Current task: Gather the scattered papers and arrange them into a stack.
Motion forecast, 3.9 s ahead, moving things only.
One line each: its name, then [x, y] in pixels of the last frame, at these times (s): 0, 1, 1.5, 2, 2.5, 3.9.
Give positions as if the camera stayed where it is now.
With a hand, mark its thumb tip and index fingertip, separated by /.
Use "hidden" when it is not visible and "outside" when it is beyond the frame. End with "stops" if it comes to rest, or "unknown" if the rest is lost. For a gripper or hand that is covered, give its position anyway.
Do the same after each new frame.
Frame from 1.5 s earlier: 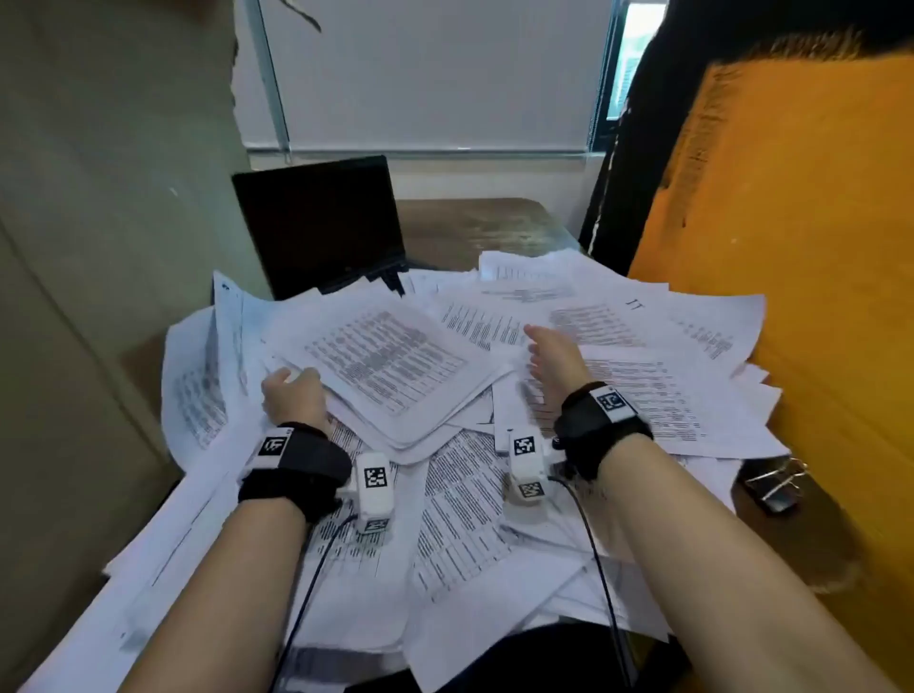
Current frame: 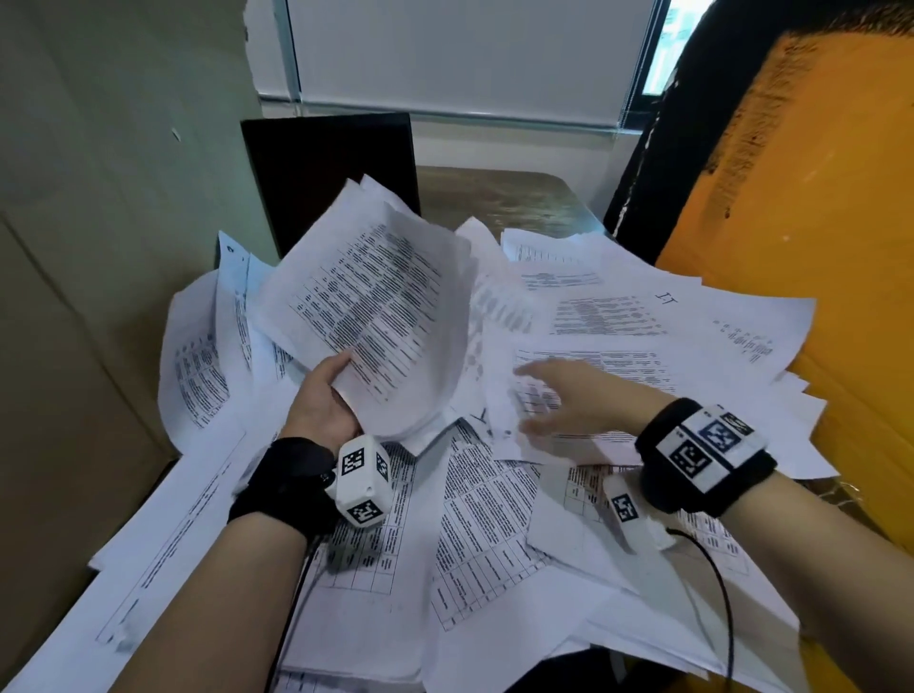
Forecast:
stack of printed papers: [371, 307] [424, 390] [450, 431] [441, 324] [483, 272] [442, 380]
printed sheet marked I.T: [593, 393] [495, 361] [441, 343] [472, 325] hidden hidden

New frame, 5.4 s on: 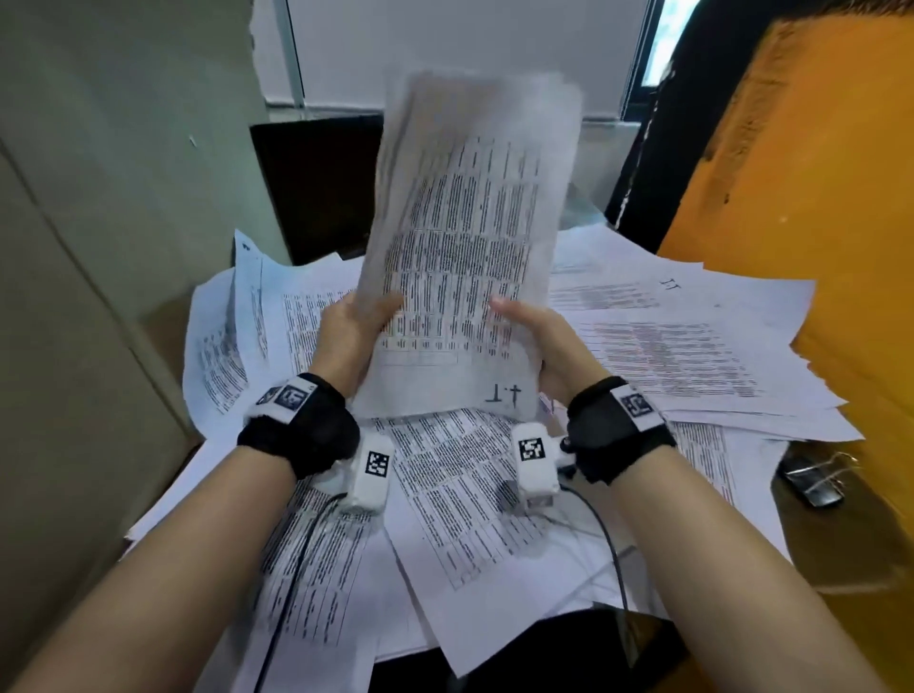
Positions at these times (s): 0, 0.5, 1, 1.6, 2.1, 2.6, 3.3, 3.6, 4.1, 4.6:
stack of printed papers: [464, 250] [469, 327] [505, 295] [530, 289] [436, 372] [415, 385] [422, 365] [465, 324] [468, 341] [456, 355]
printed table sheet: [464, 507] [464, 507] [463, 433] [322, 258] [410, 386] hidden hidden hidden hidden hidden
few printed sheets: [286, 314] [286, 314] [286, 314] [286, 314] [286, 314] [286, 314] [286, 314] [286, 314] [316, 332] [363, 257]
left hand: [400, 290]/[400, 307] [355, 379]/[327, 360] [414, 363]/[383, 338] [228, 250]/[180, 216] [326, 367]/[354, 346] [336, 338]/[317, 335] [363, 343]/[358, 351] [354, 318]/[368, 339] [318, 353]/[240, 333] [328, 257]/[325, 264]
right hand: [480, 308]/[480, 315] [521, 361]/[517, 356] [535, 355]/[526, 348] [537, 352]/[525, 346] [490, 359]/[484, 358] [445, 382]/[457, 373] [451, 382]/[455, 369] [500, 362]/[487, 363] [504, 363]/[492, 357] [502, 371]/[501, 361]

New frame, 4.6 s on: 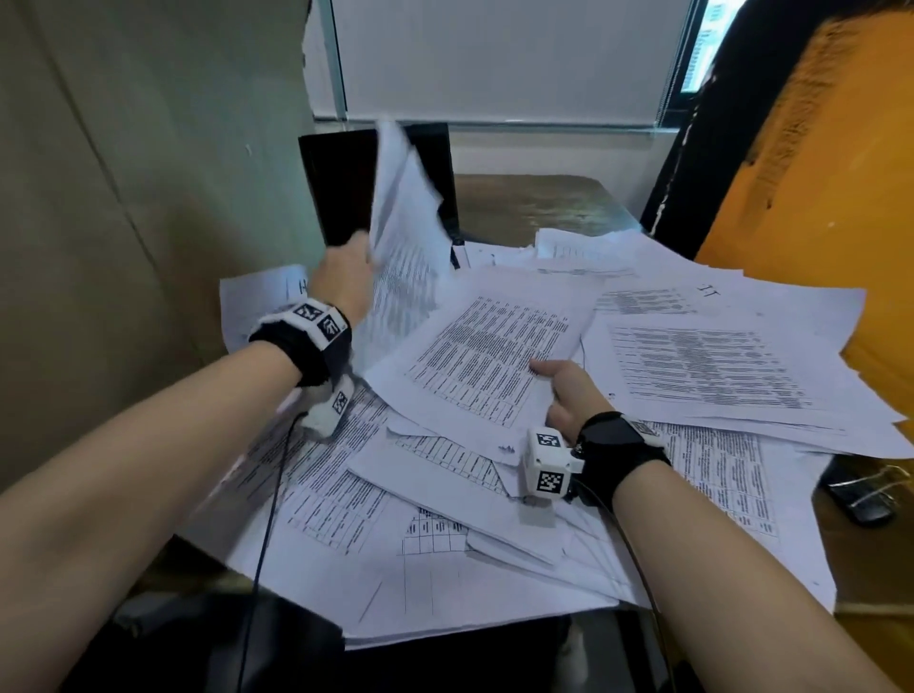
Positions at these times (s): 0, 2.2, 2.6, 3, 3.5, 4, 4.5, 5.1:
stack of printed papers: [486, 354] [478, 362] [481, 351] [482, 351] [466, 374] [458, 371] [476, 176] [496, 201]
few printed sheets: [403, 250] [479, 351] hidden hidden hidden hidden hidden hidden
long printed sheets: [328, 493] [328, 493] [338, 457] [383, 251] [468, 281] [460, 356] hidden hidden
left hand: [366, 257]/[364, 264] [420, 348]/[409, 355] [347, 349]/[327, 334] [334, 205]/[342, 213] [381, 236]/[398, 208] [406, 319]/[396, 318] [380, 136]/[355, 106] [388, 134]/[395, 115]
right hand: [531, 371]/[530, 362] [521, 333]/[505, 341] [518, 371]/[513, 363] [518, 373]/[513, 364] [515, 378]/[502, 362] [502, 385]/[501, 375] [536, 199]/[537, 187] [545, 171]/[555, 140]

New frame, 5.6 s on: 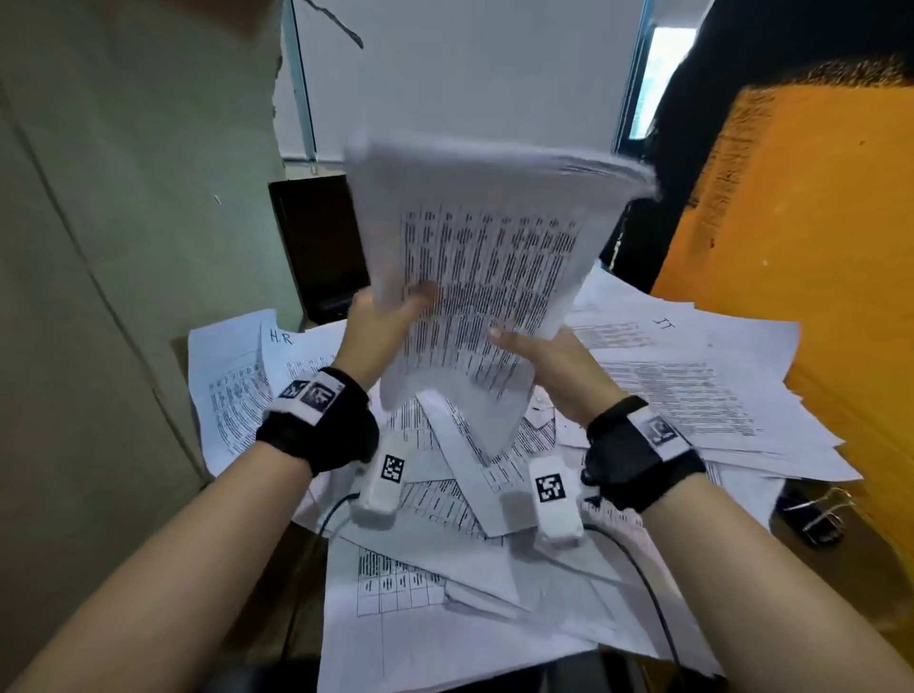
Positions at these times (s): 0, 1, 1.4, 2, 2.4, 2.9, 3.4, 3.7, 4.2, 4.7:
stack of printed papers: [483, 279] [436, 366] [445, 386] [455, 381] [465, 439] [450, 395] [441, 399] stops
printed sheet marked H.R: [300, 357] [300, 357] [319, 372] [392, 203] [449, 349] [443, 385] [439, 396] [438, 399] [438, 401] [444, 398]
curled printed sheet: [228, 389] [228, 389] [228, 389] [228, 389] [228, 389] [228, 389] [228, 389] [285, 398] [325, 338] [341, 382]
left hand: [430, 275]/[423, 273] [375, 352]/[374, 359] [331, 380]/[287, 368] [342, 217]/[333, 210] [393, 349]/[388, 335] [376, 390]/[372, 369] [368, 371]/[339, 320] [264, 354]/[243, 339] [341, 292]/[221, 229] [299, 452]/[266, 371]
right hand: [488, 320]/[497, 313] [475, 393]/[502, 376] [497, 416]/[494, 400] [508, 413]/[502, 391] [505, 415]/[492, 403] [509, 415]/[492, 399] [495, 417]/[498, 408] stops

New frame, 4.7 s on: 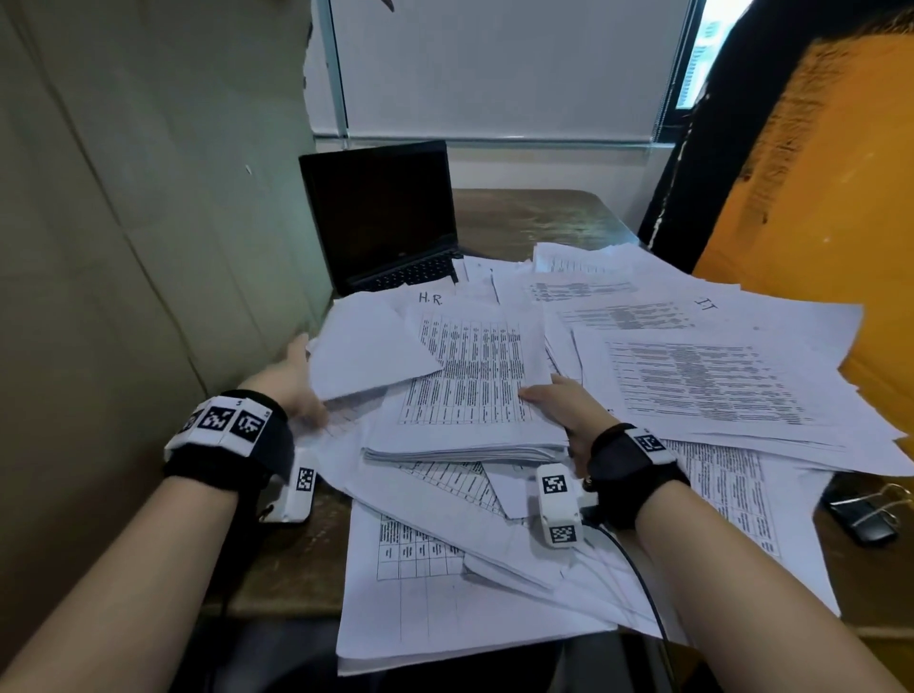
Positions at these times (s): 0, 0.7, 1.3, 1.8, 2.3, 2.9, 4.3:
curled printed sheet: [364, 350] [469, 329] [471, 368] hidden hidden hidden hidden
small bunch of printed sheets: [370, 309] [370, 309] [370, 309] [378, 317] [458, 146] [460, 348] [480, 355]
left hand: [326, 422]/[295, 342] [416, 349]/[402, 346] [449, 369]/[388, 338] [376, 327]/[374, 329] [393, 55]/[360, 111] [419, 293]/[421, 283] [416, 361]/[421, 352]
right hand: [520, 393]/[520, 390] [525, 399]/[514, 390] [511, 384]/[515, 386] [523, 386]/[519, 389] [530, 389]/[530, 379] [537, 380]/[542, 370] [501, 385]/[518, 374]

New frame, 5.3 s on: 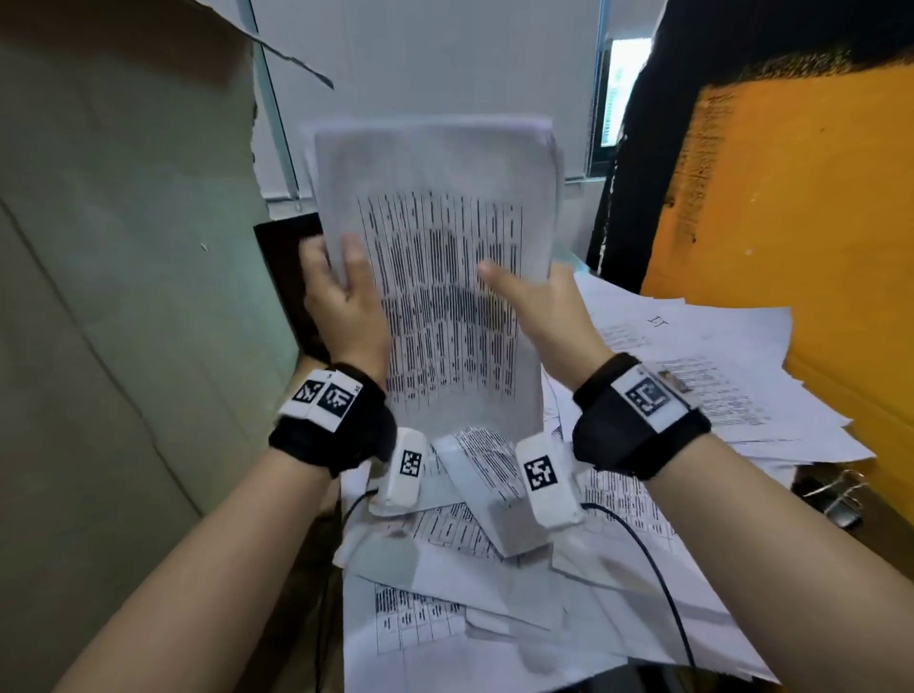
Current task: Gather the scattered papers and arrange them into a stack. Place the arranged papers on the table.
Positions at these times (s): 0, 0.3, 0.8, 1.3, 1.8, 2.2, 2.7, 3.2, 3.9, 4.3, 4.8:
stack of printed papers: [440, 279] [431, 319] [443, 369] [339, 364] [356, 377] [339, 487] [308, 522] stops
loose bundle of printed sheets: hidden hidden hidden [449, 564] [466, 510] [518, 412] [477, 208] [430, 320] [418, 366] [430, 373] [435, 398]
printed sheet marked I.T: hidden hidden hidden hidden hidden hidden hidden hidden [570, 339] [512, 273] [428, 371]
left hand: [348, 237]/[351, 249] [352, 316]/[354, 328] [391, 395]/[397, 396] [310, 434]/[310, 429] [273, 437]/[280, 431] [256, 473]/[253, 479] [419, 324]/[420, 349] [412, 328]/[431, 330] [386, 396]/[402, 399] [382, 396]/[402, 392] [392, 396]/[403, 387]
right hand: [481, 261]/[480, 259] [490, 414]/[490, 409] [494, 386]/[496, 396] outside/[410, 577] [515, 504]/[480, 488] [573, 428]/[556, 426] [580, 183]/[554, 199] [512, 350]/[461, 340] [524, 393]/[534, 393] [516, 299]/[497, 297] [471, 384]/[464, 376]

